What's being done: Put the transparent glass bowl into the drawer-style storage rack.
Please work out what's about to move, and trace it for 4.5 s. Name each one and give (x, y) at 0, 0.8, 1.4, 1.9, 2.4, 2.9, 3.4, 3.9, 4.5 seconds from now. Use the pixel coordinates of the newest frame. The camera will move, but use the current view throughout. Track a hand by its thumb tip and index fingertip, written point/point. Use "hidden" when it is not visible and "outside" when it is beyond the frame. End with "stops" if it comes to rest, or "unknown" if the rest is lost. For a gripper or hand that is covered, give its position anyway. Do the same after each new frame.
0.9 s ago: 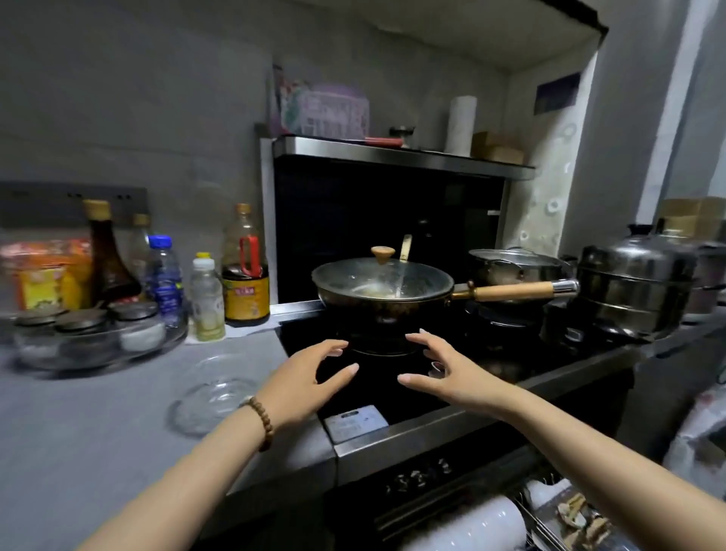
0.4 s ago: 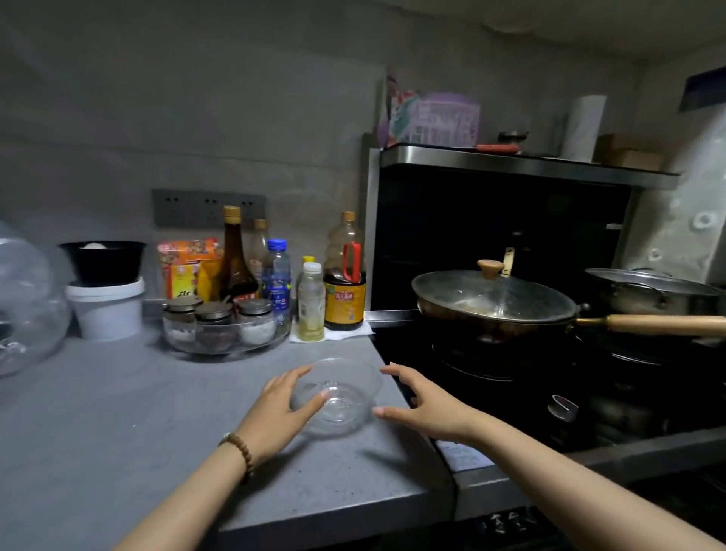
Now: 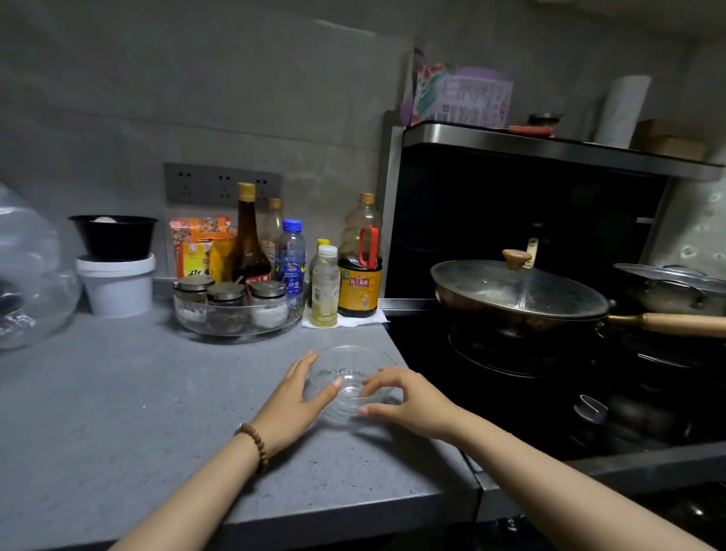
transparent glass bowl: (348, 383) (421, 381) outside outside outside outside outside outside outside
left hand: (341, 380)/(319, 346) (420, 364)/(382, 324) outside/(677, 428) outside/(719, 540) outside outside outside outside outside/(703, 542)
right hand: (360, 408)/(361, 396) (436, 374)/(432, 384) outside outside outside outside outside outside outside

